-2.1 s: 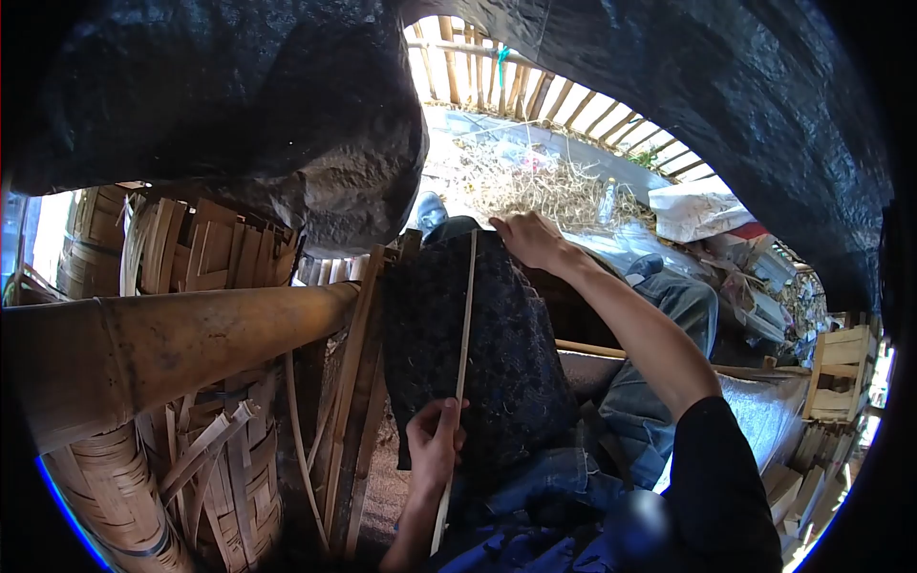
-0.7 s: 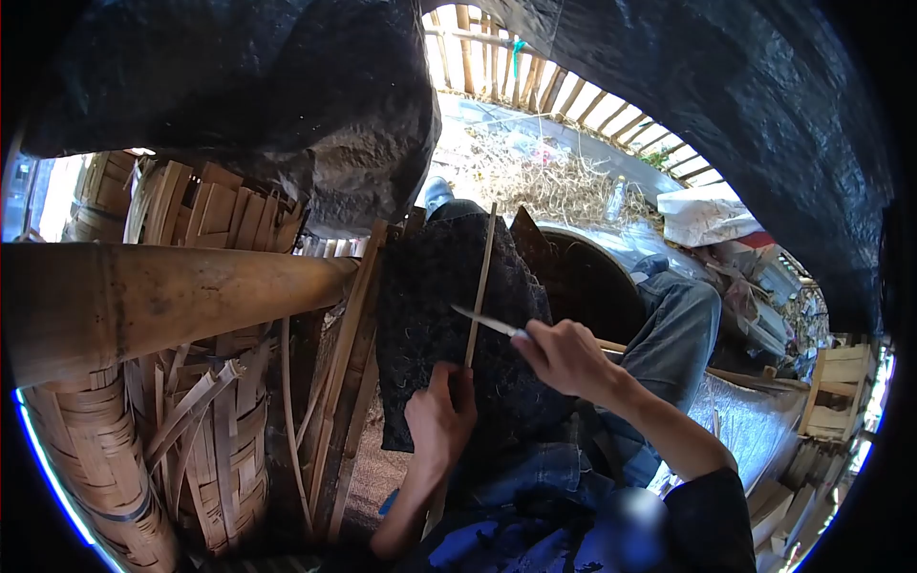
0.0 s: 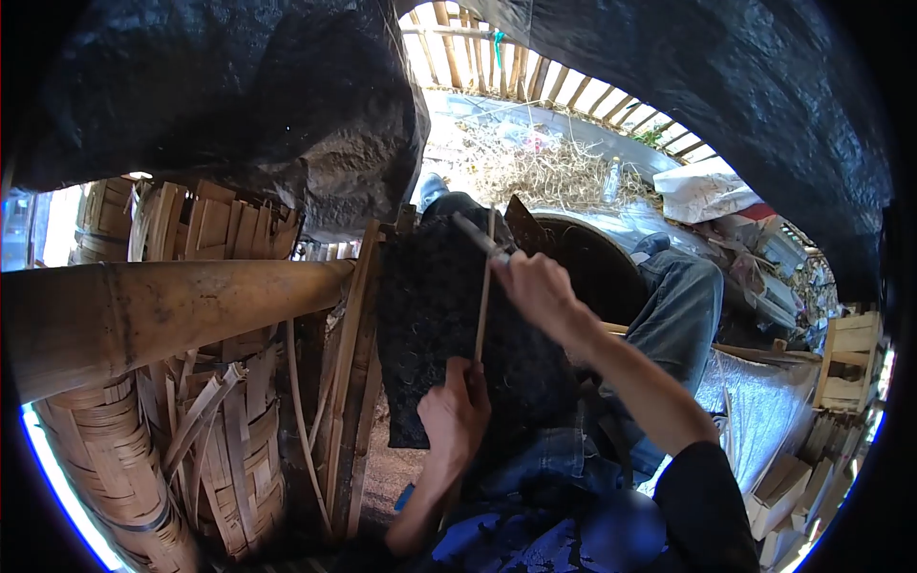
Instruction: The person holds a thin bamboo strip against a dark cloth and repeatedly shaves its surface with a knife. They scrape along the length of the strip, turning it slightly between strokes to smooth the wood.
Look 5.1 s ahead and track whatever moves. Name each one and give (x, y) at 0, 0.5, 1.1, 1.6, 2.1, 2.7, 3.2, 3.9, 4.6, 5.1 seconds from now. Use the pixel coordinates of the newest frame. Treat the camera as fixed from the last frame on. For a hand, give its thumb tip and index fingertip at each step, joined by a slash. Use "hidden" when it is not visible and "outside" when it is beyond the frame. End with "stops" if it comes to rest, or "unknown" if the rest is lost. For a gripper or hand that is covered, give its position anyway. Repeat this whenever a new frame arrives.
thin bamboo strip: (479, 351) (464, 347) (463, 340) (459, 340) (463, 342) (454, 336) (457, 344) (456, 341) (459, 347) (453, 341)
knife with blue handle: (487, 245) (483, 299) (484, 307) (461, 262) (479, 272) (474, 284) (471, 228) (488, 198) (465, 305) (475, 306)
left hand: (473, 366)/(464, 367) (461, 359)/(456, 365) (455, 357)/(453, 366) (454, 356)/(458, 366) (459, 361)/(457, 369) (445, 358)/(456, 367) (452, 363)/(460, 370) (448, 361)/(456, 369) (459, 367)/(461, 381) (456, 355)/(449, 374)
right hand: (492, 265)/(519, 280) (497, 316)/(527, 325) (504, 317)/(530, 325) (480, 268)/(511, 283) (495, 290)/(525, 302) (491, 293)/(524, 304) (481, 241)/(512, 259) (493, 192)/(515, 217) (487, 322)/(514, 329) (494, 322)/(524, 330)

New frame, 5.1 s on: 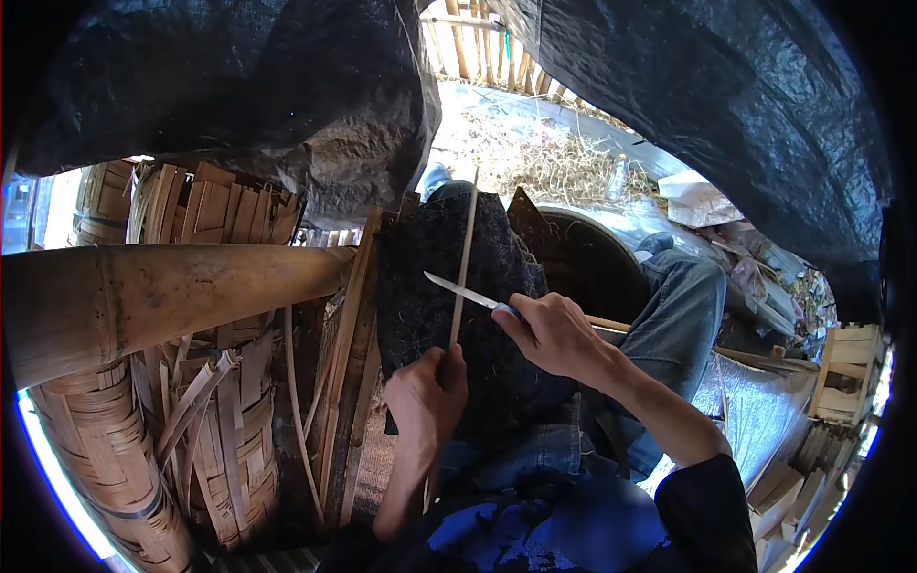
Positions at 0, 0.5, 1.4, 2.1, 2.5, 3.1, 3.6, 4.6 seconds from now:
knife with blue handle: (477, 298) (476, 291) (468, 291) (468, 274) (469, 303) (468, 260) (470, 252) (540, 193)
left hand: (457, 348)/(448, 367) (458, 335)/(445, 353) (435, 319)/(443, 372) (446, 325)/(449, 370) (443, 324)/(445, 369) (453, 327)/(452, 372) (450, 326)/(449, 371) (467, 337)/(458, 364)
right hand: (496, 315)/(526, 325) (493, 305)/(524, 316) (490, 308)/(519, 316) (485, 294)/(517, 306) (491, 319)/(524, 332) (482, 278)/(512, 295) (493, 274)/(520, 283) (553, 207)/(555, 233)

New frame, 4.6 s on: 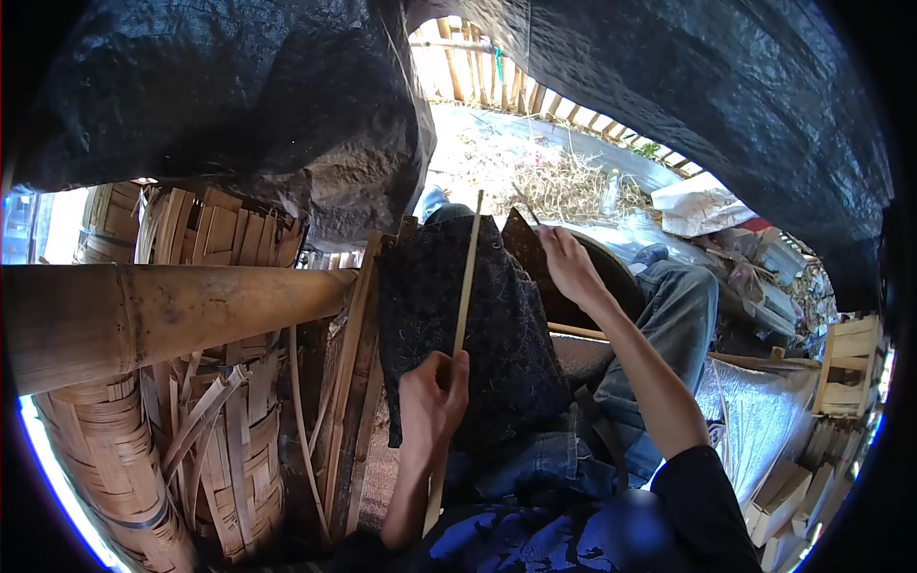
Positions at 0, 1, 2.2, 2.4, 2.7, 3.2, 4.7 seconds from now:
knife with blue handle: (530, 213) (473, 307) (466, 304) (465, 301) (467, 300) (484, 254) (479, 222)
left hand: (463, 352)/(456, 378) (441, 356)/(448, 370) (447, 382)/(440, 418) (446, 382)/(438, 416) (447, 384)/(443, 413) (450, 389)/(447, 418) (446, 397)/(444, 427)
right hand: (543, 226)/(547, 251) (496, 321)/(522, 331) (480, 314)/(516, 326) (478, 311)/(515, 324) (480, 313)/(515, 325) (495, 273)/(520, 287) (502, 260)/(493, 241)

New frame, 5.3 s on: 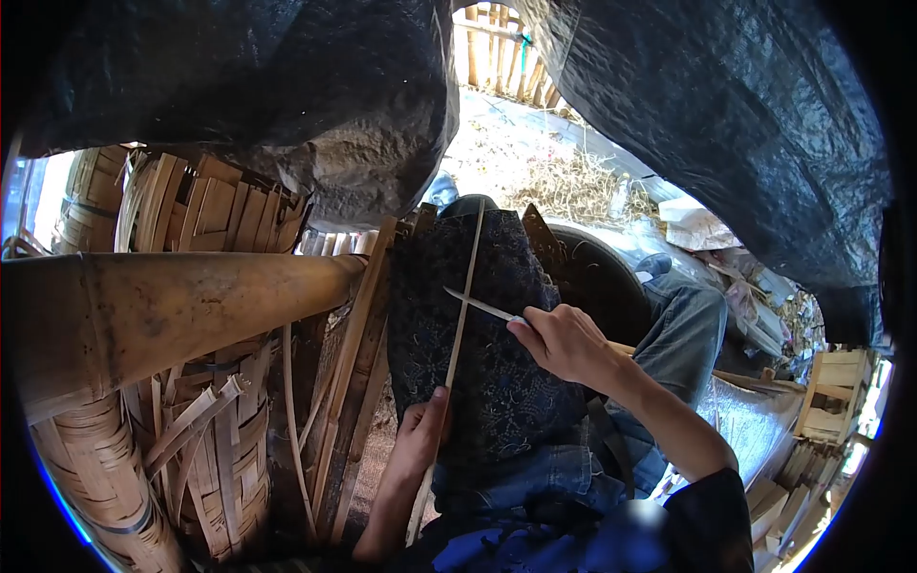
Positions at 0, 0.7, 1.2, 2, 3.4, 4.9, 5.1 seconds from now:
thin bamboo strip: (453, 364) (453, 364) (462, 370) (463, 366) (473, 363) stops
knife with blue handle: (494, 311) (475, 296) (486, 308) (498, 291) (496, 248) (501, 213) (530, 238)
left hand: (439, 386)/(434, 433) (443, 388)/(441, 433) (449, 398)/(447, 443) (449, 394)/(449, 441) stops
right hand: (513, 324)/(539, 336) (492, 308)/(525, 317) (501, 327)/(534, 334) (521, 305)/(540, 324) (515, 272)/(536, 282) (513, 223)/(531, 250) (536, 253)/(549, 280)

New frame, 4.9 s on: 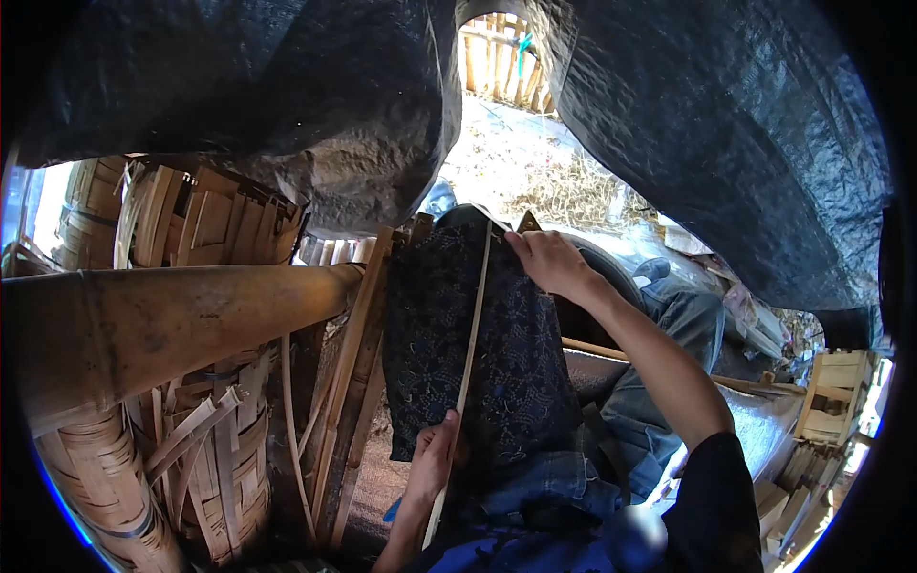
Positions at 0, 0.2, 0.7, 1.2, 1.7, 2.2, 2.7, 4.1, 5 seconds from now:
knife with blue handle: (497, 223) (525, 251) (513, 262) (543, 253) (526, 318) (496, 326) (483, 315) (488, 233) (497, 316)
right hand: (508, 234)/(527, 260) (531, 266)/(544, 291) (535, 270)/(540, 295) (560, 261)/(559, 274) (549, 333)/(560, 341) (518, 337)/(543, 343) (495, 325)/(529, 335) (508, 247)/(527, 273) (516, 332)/(540, 344)

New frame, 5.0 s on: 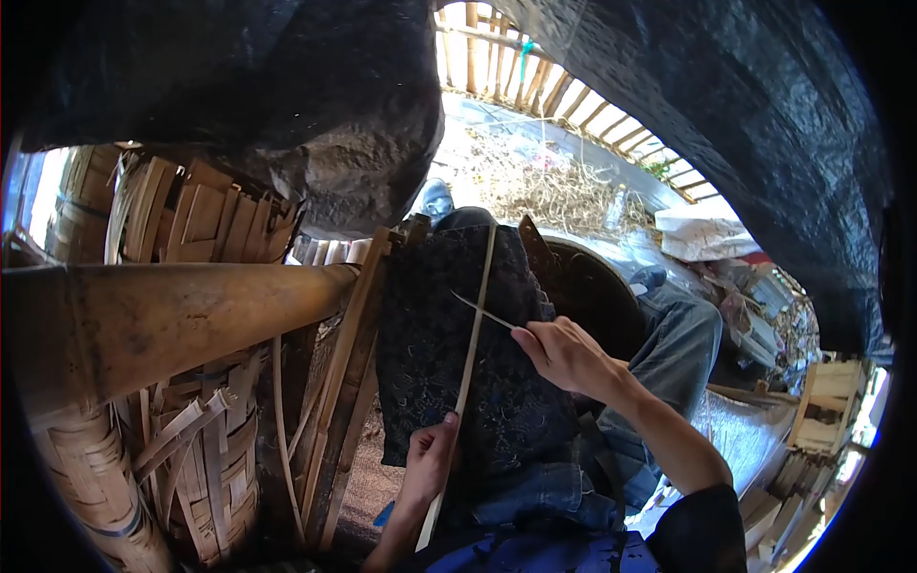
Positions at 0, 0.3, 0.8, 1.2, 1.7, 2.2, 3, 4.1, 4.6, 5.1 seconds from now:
thin bamboo strip: (466, 382) (461, 379) (466, 386) (462, 383) (466, 386) (466, 386) hidden (464, 384) (438, 359) (462, 387)
knife with blue handle: (494, 318) (482, 308) (491, 318) (484, 306) (480, 286) (494, 238) (492, 323) (481, 295) (576, 284) (514, 302)
right hand: (514, 335)/(538, 347) (499, 322)/(532, 337) (509, 338)/(541, 352) (502, 320)/(529, 337) (500, 299)/(533, 323) (510, 254)/(535, 286) (511, 338)/(534, 347) (502, 312)/(528, 331) (581, 310)/(593, 353) (537, 320)/(550, 338)

